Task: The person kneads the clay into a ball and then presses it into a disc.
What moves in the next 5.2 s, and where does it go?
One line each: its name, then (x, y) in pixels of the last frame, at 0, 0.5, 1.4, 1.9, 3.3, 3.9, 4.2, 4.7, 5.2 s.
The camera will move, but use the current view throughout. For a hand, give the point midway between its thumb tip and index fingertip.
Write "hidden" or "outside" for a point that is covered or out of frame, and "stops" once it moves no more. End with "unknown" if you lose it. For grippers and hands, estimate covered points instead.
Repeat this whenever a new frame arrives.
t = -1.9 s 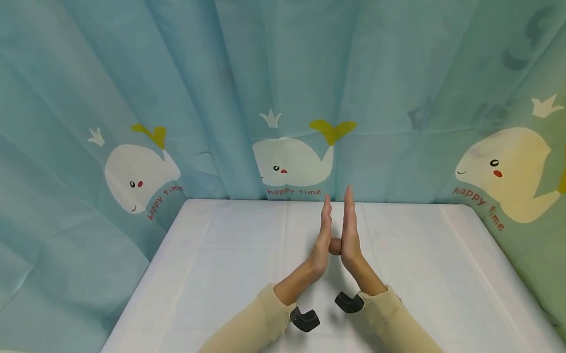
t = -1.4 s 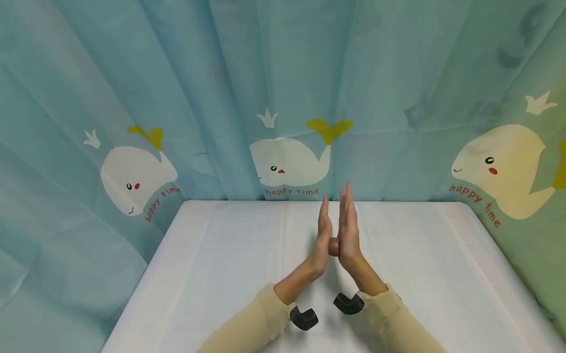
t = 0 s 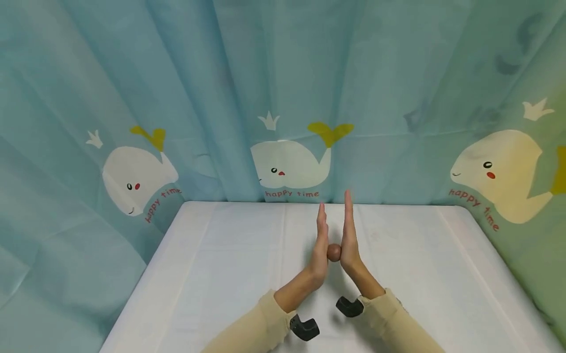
brown clay ball: (334, 253) (331, 251) (335, 243) (335, 242) (321, 246) (323, 243) (330, 242) (333, 240) (325, 243)
left hand: (322, 210) (320, 208) (323, 202) (325, 202) (312, 199) (315, 200) (322, 198) (324, 203) (319, 203)
right hand: (346, 203) (337, 203) (339, 203) (343, 199) (327, 212) (329, 203) (338, 202) (343, 196) (329, 201)

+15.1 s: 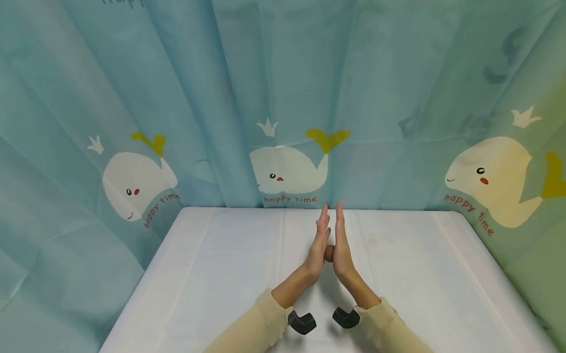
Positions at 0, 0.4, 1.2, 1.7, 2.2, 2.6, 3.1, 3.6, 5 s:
brown clay ball: (329, 253) (326, 253) (330, 248) (327, 247) (319, 243) (331, 244) (330, 251) (326, 259) (317, 258)
left hand: (322, 212) (319, 213) (319, 207) (319, 211) (311, 198) (320, 204) (321, 217) (319, 222) (313, 210)
right hand: (340, 212) (333, 210) (339, 208) (336, 204) (330, 211) (341, 205) (342, 207) (336, 212) (327, 223)

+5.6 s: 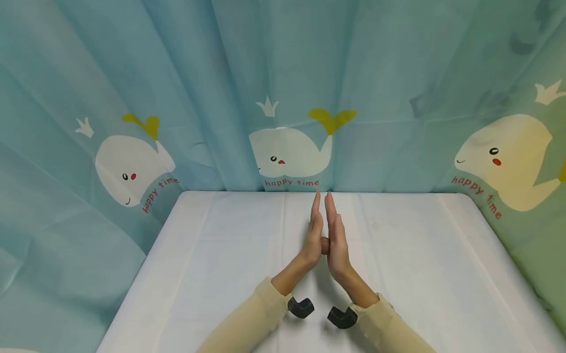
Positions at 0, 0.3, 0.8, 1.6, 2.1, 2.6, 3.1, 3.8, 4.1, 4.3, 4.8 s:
brown clay ball: (325, 246) (327, 246) (335, 244) (330, 245) (334, 239) (329, 242) (325, 240) (324, 238) (334, 234) (323, 239) (329, 234)
left hand: (318, 201) (318, 197) (327, 204) (324, 199) (326, 200) (319, 196) (317, 189) (317, 191) (326, 194) (317, 187) (319, 191)
right hand: (336, 204) (337, 206) (348, 198) (340, 205) (345, 190) (338, 201) (334, 204) (329, 203) (344, 191) (332, 206) (336, 200)

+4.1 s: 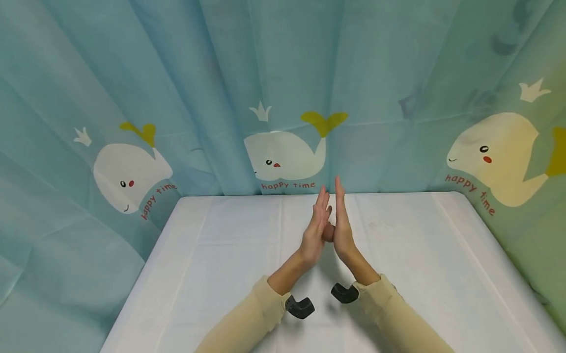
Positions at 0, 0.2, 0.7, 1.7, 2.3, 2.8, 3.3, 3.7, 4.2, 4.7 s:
brown clay ball: (329, 233) (318, 239) (324, 234) (329, 236) (328, 237) (325, 241) (316, 240) (324, 234) stops
left hand: (320, 195) (311, 188) (313, 192) (320, 199) (316, 201) (319, 202) (307, 195) (311, 192) (319, 197) (317, 194)
right hand: (337, 191) (326, 207) (330, 200) (337, 190) (338, 191) (333, 198) (324, 205) (331, 197) (331, 192) (332, 191)

